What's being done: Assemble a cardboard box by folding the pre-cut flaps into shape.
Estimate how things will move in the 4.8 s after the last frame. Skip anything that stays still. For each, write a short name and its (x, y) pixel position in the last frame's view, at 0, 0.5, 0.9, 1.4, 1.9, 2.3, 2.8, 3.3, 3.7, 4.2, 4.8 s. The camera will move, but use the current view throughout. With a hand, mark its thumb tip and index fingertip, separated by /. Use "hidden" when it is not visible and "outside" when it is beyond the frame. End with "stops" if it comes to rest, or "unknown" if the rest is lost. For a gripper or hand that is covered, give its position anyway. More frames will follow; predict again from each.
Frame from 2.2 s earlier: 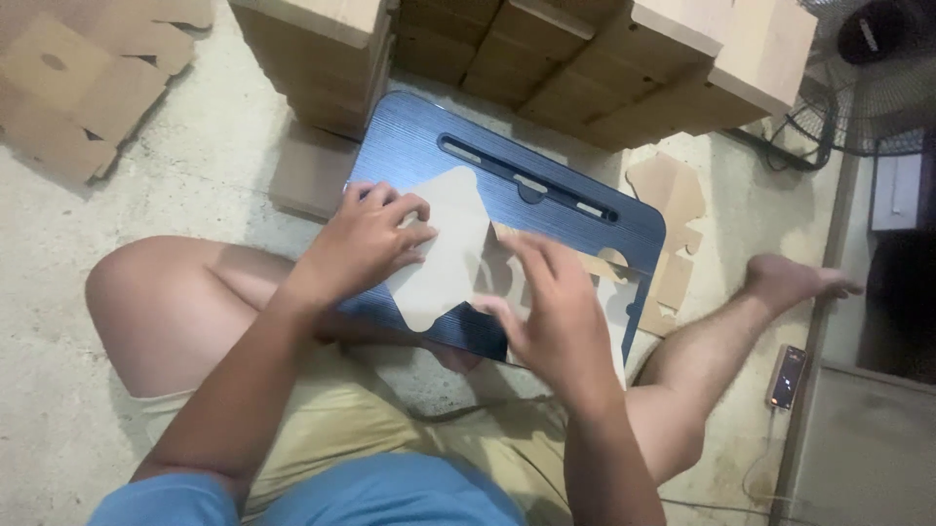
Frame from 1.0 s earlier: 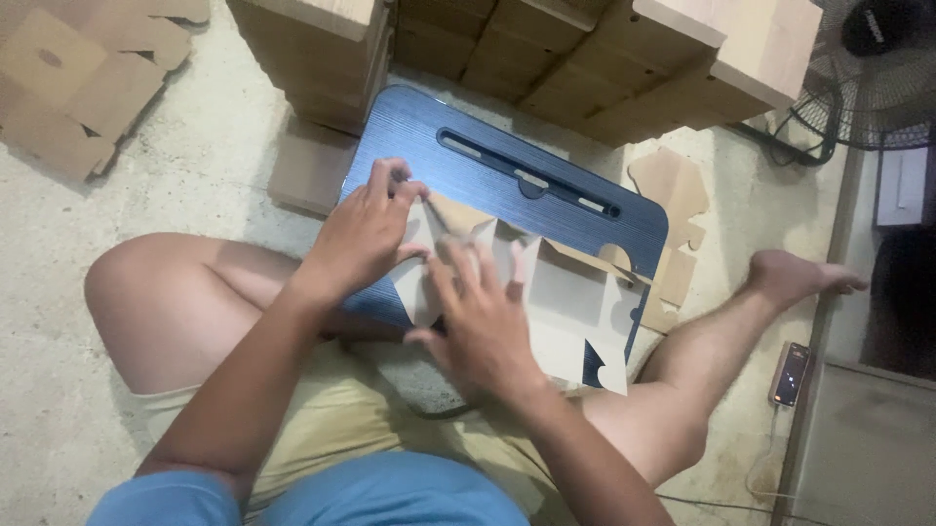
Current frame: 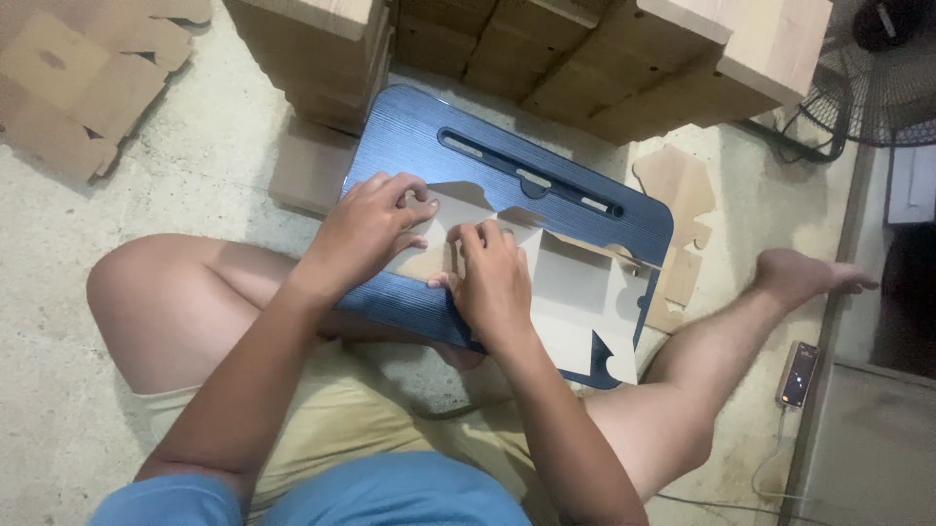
wood-print cardboard box: (519, 275) (516, 260) (501, 263) (496, 248) (499, 246) (501, 247) (496, 232) (509, 239) (518, 246) stops
left hand: (423, 242)/(429, 220) (405, 235)/(422, 215) (500, 346)/(474, 302) (512, 309)/(517, 304) (525, 304)/(529, 302) (529, 317)/(538, 306) (434, 297)/(460, 287) (515, 343)/(517, 301) (512, 319)/(515, 305) (521, 312)/(518, 312) (526, 314)/(518, 316)
right hand: (441, 283)/(453, 241) (481, 308)/(485, 258) (561, 380)/(580, 317) (594, 343)/(594, 343) (582, 316)/(582, 316) (550, 317)/(548, 314) (553, 318)/(549, 310) (552, 309)/(542, 310) (546, 310)/(540, 313) stops

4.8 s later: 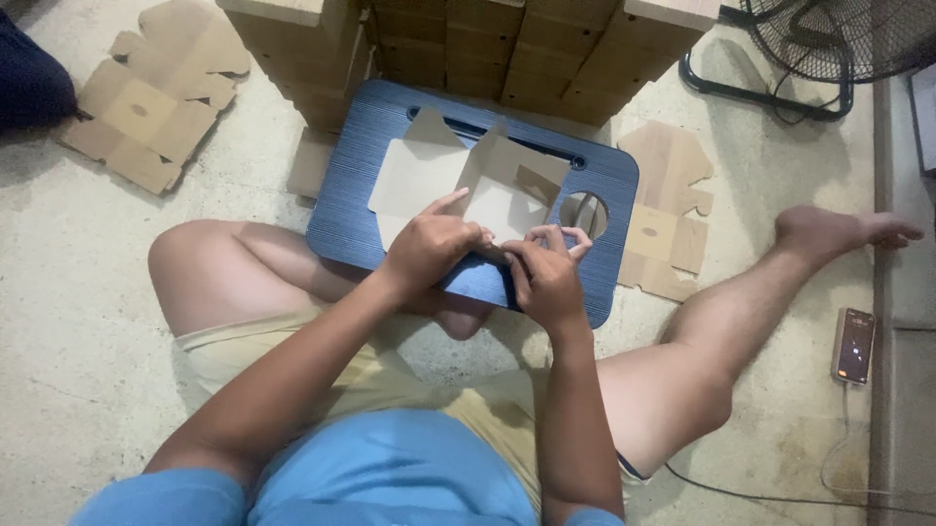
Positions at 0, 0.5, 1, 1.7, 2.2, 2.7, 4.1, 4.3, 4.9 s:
wood-print cardboard box: (471, 187) (472, 193) (474, 194) (502, 223) (505, 224) (513, 226) (518, 216) (521, 218) (516, 211)
left hand: (490, 248)/(480, 246) (488, 265)/(495, 249) (458, 245)/(450, 205) (479, 188)/(497, 173) (446, 260)/(448, 253) (422, 217)/(427, 216) (472, 245)/(475, 243) (477, 247)/(479, 245) (480, 252)/(485, 246)
right hand: (511, 253)/(503, 252) (505, 253)/(499, 248) (510, 273)/(494, 249) (482, 303)/(482, 275) (493, 265)/(485, 272) (511, 261)/(504, 263) (528, 276)/(519, 277) (520, 250)/(522, 252) (513, 277)/(506, 254)

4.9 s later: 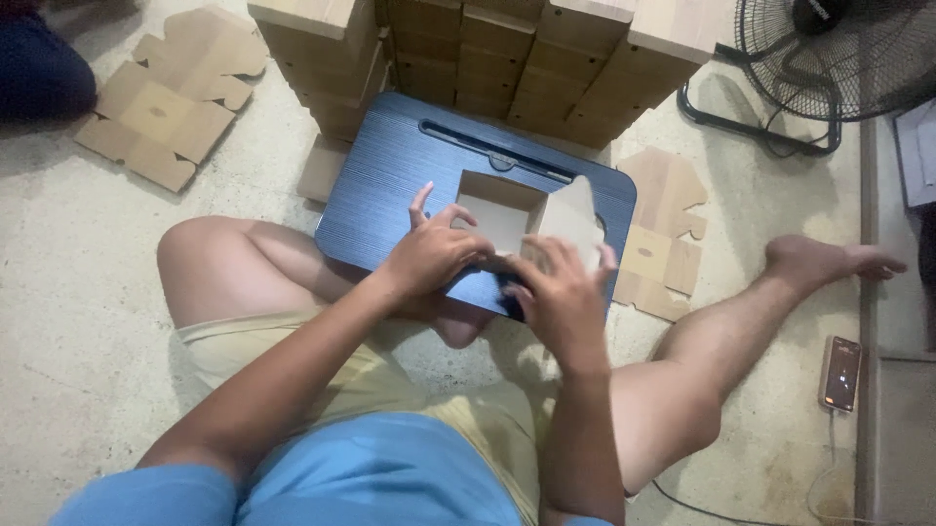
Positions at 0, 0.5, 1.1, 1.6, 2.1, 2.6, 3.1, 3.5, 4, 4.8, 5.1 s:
wood-print cardboard box: (519, 222) (504, 203) (482, 206) (499, 268) (522, 300) (486, 237) (498, 257) (502, 264) (502, 260) (498, 274) (453, 264)
left hand: (481, 260)/(487, 255) (469, 229)/(455, 205) (487, 248)/(418, 157) (487, 327)/(501, 205) (497, 350)/(544, 244) (457, 194)/(476, 192) (479, 225)/(451, 178) (494, 338)/(506, 215) (490, 329)/(489, 192) (492, 345)/(501, 210) (444, 343)/(437, 196)
right hand: (513, 285)/(507, 262) (570, 256)/(570, 259) (567, 257)/(564, 255) (561, 262)/(561, 255) (543, 286)/(556, 283) (504, 349)/(536, 255) (535, 268)/(563, 252) (556, 271)/(557, 252) (537, 280)/(523, 268) (579, 346)/(550, 221) (472, 353)/(497, 247)

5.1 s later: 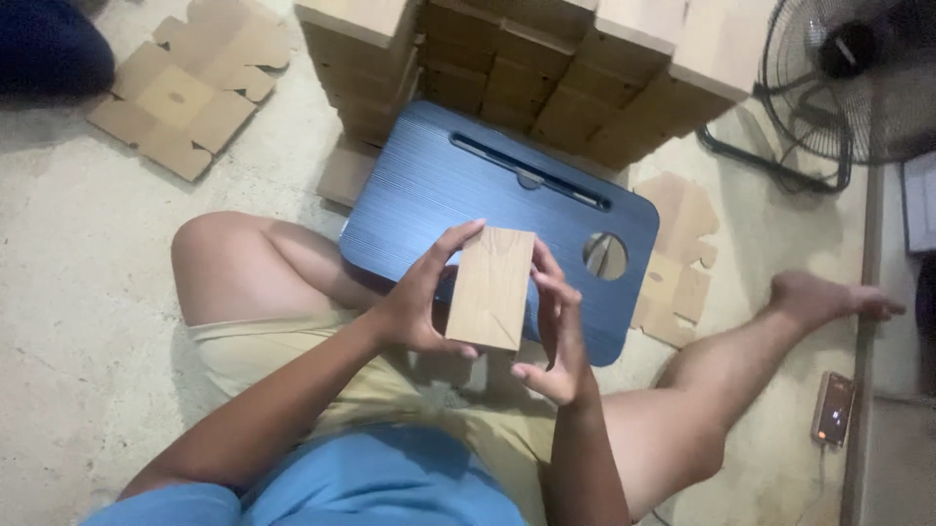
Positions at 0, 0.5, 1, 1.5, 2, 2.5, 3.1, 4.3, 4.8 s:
wood-print cardboard box: (490, 288) (336, 167) (333, 163) (342, 167) (345, 157) stops
flat die-cut cardboard box blank: (676, 259) (676, 259) (676, 259) (676, 259) (676, 259) (676, 259) (676, 263) (725, 285) (557, 233)
left hand: (474, 366)/(477, 218) (299, 225)/(277, 187) (292, 208)/(293, 197) (297, 208)/(310, 206) (357, 227)/(356, 228) (490, 246)/(494, 245) (491, 244)/(494, 245) (486, 244)/(489, 247) (524, 367)/(536, 355)
right hand: (504, 380)/(536, 275) (354, 234)/(362, 153) (327, 195)/(328, 142) (335, 186)/(340, 154) (510, 200)/(507, 174) (675, 295)/(714, 296) (649, 298)/(699, 308) (746, 299)/(740, 310) (539, 312)/(537, 318)

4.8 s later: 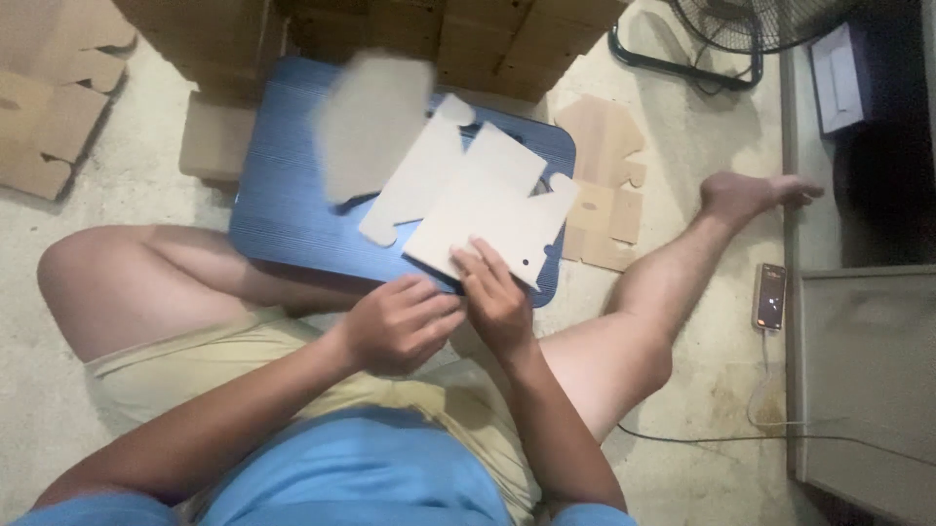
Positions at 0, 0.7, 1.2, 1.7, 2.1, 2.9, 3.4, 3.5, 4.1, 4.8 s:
flat die-cut cardboard box blank: (446, 183) (397, 192) (382, 198) (382, 200) (383, 198) (407, 207) (467, 202) (458, 203) (406, 192) (403, 195)
left hand: (456, 328)/(466, 314) (456, 246)/(458, 192) (457, 247)/(464, 195) (449, 225)/(459, 178) (446, 224)/(460, 177) (408, 240)/(416, 201) (431, 214)/(447, 184) (390, 161)/(418, 148) (418, 207)/(416, 164) (432, 228)/(442, 183)
right hand: (462, 269)/(462, 275) (488, 246)/(532, 212) (459, 251)/(490, 193) (423, 280)/(457, 232) (436, 196)/(473, 159) (509, 244)/(523, 208) (563, 229)/(559, 207) (540, 233)/(532, 211) (403, 263)/(438, 211) (416, 209)/(452, 172)

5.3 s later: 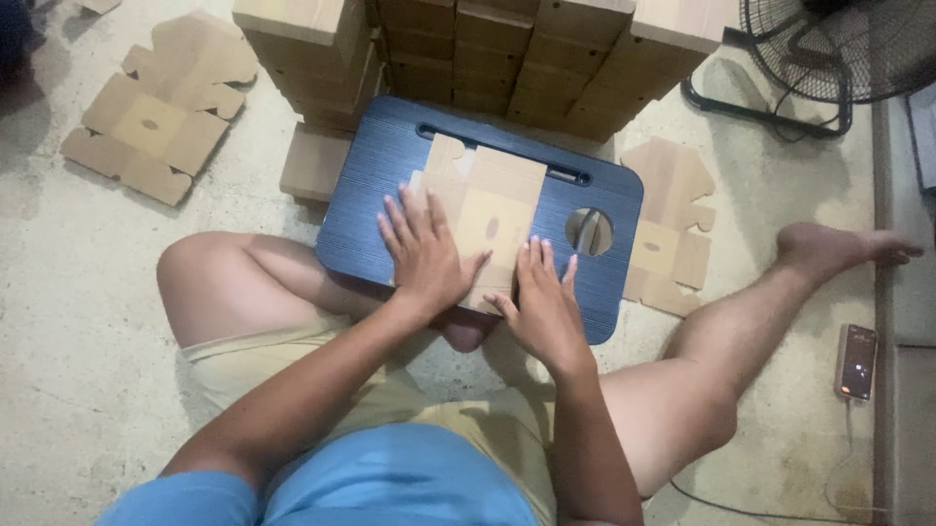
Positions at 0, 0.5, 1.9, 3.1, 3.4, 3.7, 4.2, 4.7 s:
flat die-cut cardboard box blank: (480, 222) (481, 222) (502, 232) (491, 231) (497, 230) (519, 232) stops
left hand: (491, 254)/(437, 194) (491, 255)/(434, 203) (579, 285)/(561, 247) (429, 190)/(391, 179) (420, 174)/(396, 169) (510, 265)/(515, 229) (519, 251)/(484, 189) (520, 334)/(489, 250)
right hand: (483, 296)/(524, 248) (485, 293)/(521, 241) (573, 248)/(605, 215) (539, 273)/(549, 234) (539, 272)/(548, 234) (538, 270)/(557, 218) (537, 276)/(517, 238) (535, 277)/(515, 237)

